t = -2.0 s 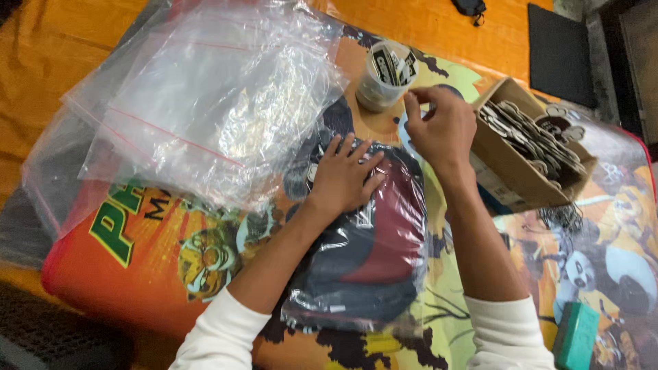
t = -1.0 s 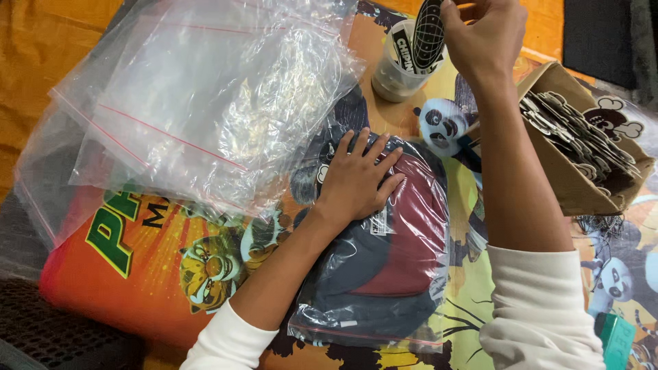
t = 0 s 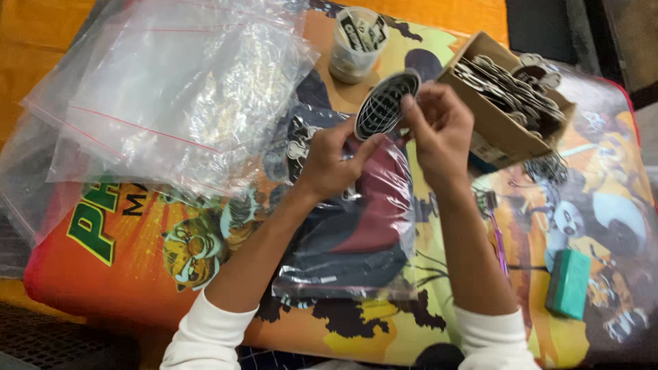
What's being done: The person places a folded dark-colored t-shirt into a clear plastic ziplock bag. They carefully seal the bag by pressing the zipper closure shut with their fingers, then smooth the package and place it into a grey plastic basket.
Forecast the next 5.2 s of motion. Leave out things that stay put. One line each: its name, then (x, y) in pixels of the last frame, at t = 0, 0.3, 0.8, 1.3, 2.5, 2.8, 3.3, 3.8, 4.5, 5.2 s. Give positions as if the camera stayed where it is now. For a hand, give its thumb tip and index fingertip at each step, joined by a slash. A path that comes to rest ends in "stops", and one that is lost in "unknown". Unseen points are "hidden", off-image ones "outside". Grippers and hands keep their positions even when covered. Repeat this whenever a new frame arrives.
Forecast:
clear ziplock bag with folded navy and maroon item: (347, 211) (347, 211) (350, 190) (347, 196) (358, 195) (356, 196) (355, 198) (349, 193) (342, 187) (336, 198)
black oval globe sticker: (387, 105) (392, 211) (382, 289) (367, 333) (360, 242) (354, 229) (356, 229) (361, 223) (362, 215) (368, 214)
left hand: (385, 139)/(376, 137) (365, 214)/(367, 223) (343, 311)/(343, 316) (331, 300)/(330, 293) (351, 316)/(360, 314) (360, 323)/(351, 299) (331, 323)/(328, 308) (319, 296)/(322, 293) (403, 348)/(398, 298) (398, 298)/(425, 295)
right hand: (408, 100)/(412, 91) (408, 222)/(409, 211) (404, 303)/(403, 290) (389, 333)/(403, 302) (360, 262)/(376, 233) (341, 250)/(368, 221) (358, 340)/(342, 327) (420, 287)/(429, 266) (429, 306)/(423, 297) (431, 296)/(429, 295)

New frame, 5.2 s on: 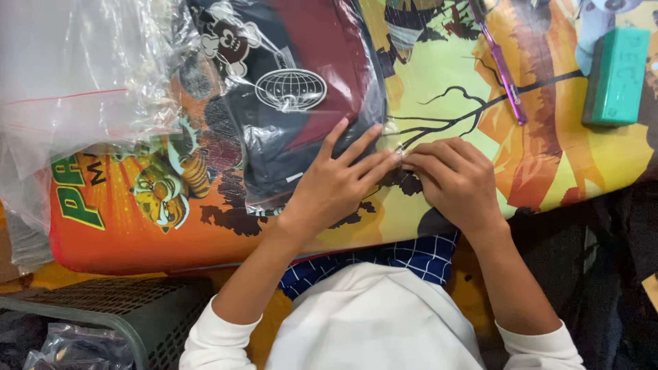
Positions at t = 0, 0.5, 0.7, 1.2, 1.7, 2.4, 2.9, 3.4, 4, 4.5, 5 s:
left hand: (371, 172)/(398, 158) (384, 173)/(397, 153) (384, 174)/(398, 155) (380, 178)/(399, 160) (381, 177)/(399, 161) (397, 181)/(390, 163) (393, 183)/(385, 164) (378, 179)/(375, 164) (381, 172)/(377, 160) (384, 160)/(381, 158) (379, 167)/(382, 165)
right hand: (410, 158)/(405, 157) (406, 156)/(408, 153) (406, 155)/(409, 154) (407, 157)/(407, 156) (412, 157)/(406, 158) (416, 171)/(407, 163) (410, 170)/(405, 163) (409, 175)/(394, 166) (405, 164)/(406, 159) stops

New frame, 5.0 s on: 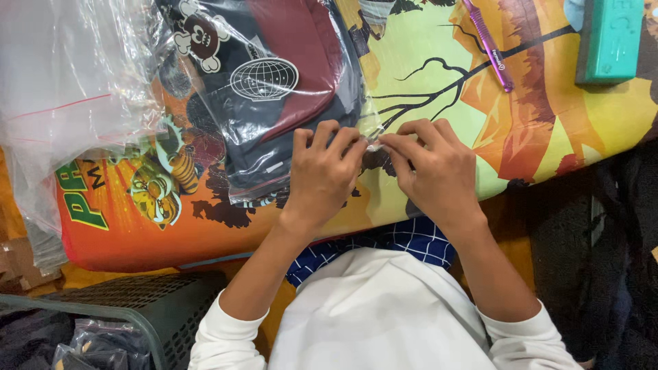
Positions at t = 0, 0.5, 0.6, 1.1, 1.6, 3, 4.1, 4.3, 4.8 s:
left hand: (359, 148)/(362, 146) (359, 157)/(367, 151) (359, 158)/(366, 150) (364, 157)/(364, 152) (364, 158)/(365, 153) (359, 163)/(359, 145) (304, 143)/(310, 147) (330, 165)/(341, 158) (339, 159)/(343, 154)
right hand: (390, 142)/(387, 140) (391, 147)/(383, 144) (390, 151)/(382, 145) (389, 148)/(382, 145) (391, 152)/(379, 148) (408, 162)/(384, 152) (360, 160)/(358, 160) stops

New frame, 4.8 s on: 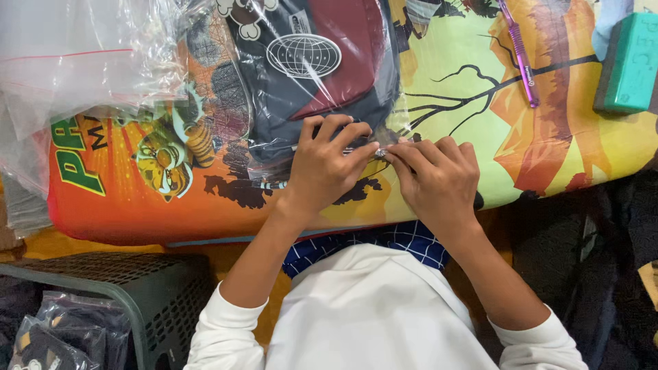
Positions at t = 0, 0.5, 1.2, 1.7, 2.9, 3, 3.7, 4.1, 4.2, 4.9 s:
left hand: (366, 151)/(373, 146) (368, 152)/(375, 149) (369, 155)/(375, 151) (371, 159)/(377, 149) (357, 161)/(361, 146) (354, 164)/(360, 144) (357, 153)/(363, 148) (363, 149)/(364, 152) (364, 148)/(364, 151) (364, 140)/(362, 149)
right hand: (393, 152)/(391, 149) (393, 148)/(391, 149) (399, 152)/(389, 150) (392, 149)/(391, 144) (377, 153)/(374, 148) (391, 159)/(376, 149) (391, 148)/(381, 148) (388, 146)/(382, 145) (380, 147)/(383, 142) (386, 141)/(383, 148)

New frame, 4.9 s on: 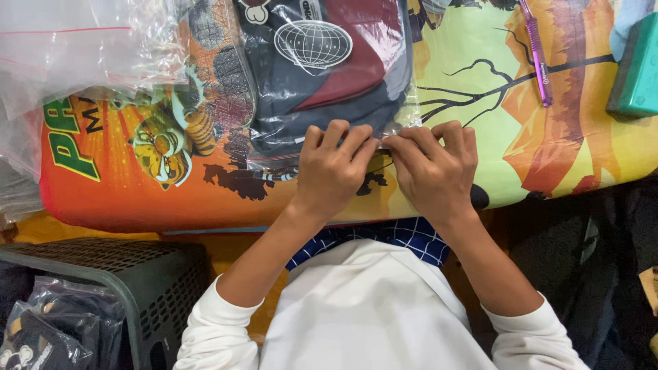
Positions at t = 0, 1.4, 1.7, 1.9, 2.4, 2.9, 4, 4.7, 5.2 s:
clear ziplock bag with folded navy and maroon item: (323, 65) (324, 64) (325, 64) (325, 63) (323, 63) (338, 63) (329, 59) (341, 63) (340, 68)
black oval globe sticker: (313, 44) (314, 45) (316, 47) (315, 46) (315, 46) (326, 43) (310, 32) (321, 35) (322, 41)
left hand: (373, 135)/(370, 143) (370, 140)/(372, 144) (362, 143)/(366, 145) (364, 143)/(368, 146) (364, 142)/(367, 146) (317, 175)/(290, 143) (307, 169)/(274, 150) (280, 155)/(288, 167) (278, 153)/(280, 171)
right hand: (394, 136)/(391, 144) (399, 142)/(392, 141) (396, 139)/(393, 143) (386, 142)/(385, 144) (382, 141)/(384, 144) (430, 142)/(405, 135) (335, 130)/(325, 127) (322, 121)/(331, 135) (320, 127)/(317, 136)

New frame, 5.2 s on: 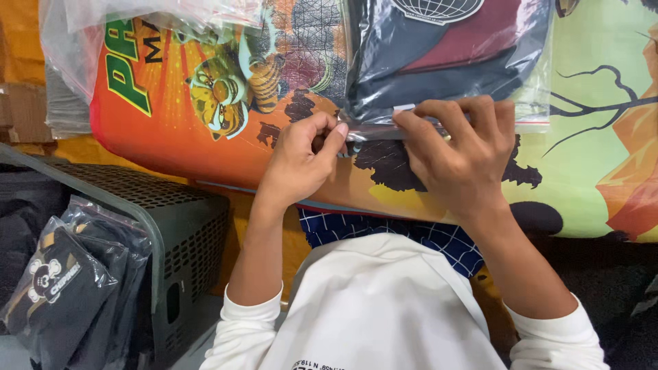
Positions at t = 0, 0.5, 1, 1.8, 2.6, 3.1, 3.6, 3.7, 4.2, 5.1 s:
clear ziplock bag with folded navy and maroon item: (448, 43) (448, 45) (447, 46) (448, 47) (445, 46) (440, 26) (439, 23) (438, 30) (469, 45) (529, 53)
black oval globe sticker: (437, 6) (436, 8) (436, 9) (436, 10) (440, 4) outside outside outside (452, 11) (514, 32)
left hand: (344, 127)/(340, 147) (347, 129)/(334, 148) (355, 132)/(341, 150) (360, 128)/(345, 149) (361, 126)/(345, 142) (361, 121)/(358, 139) (361, 123)/(363, 140) (361, 124)/(358, 142) (395, 129)/(363, 156) (447, 145)/(452, 148)
right hand: (407, 109)/(399, 119) (375, 125)/(368, 134) (379, 129)/(374, 132) (398, 115)/(401, 110) (389, 103)/(410, 57) (359, 5)/outside outside (412, 2)/outside (420, 140)/(419, 123) (510, 148)/(474, 142)

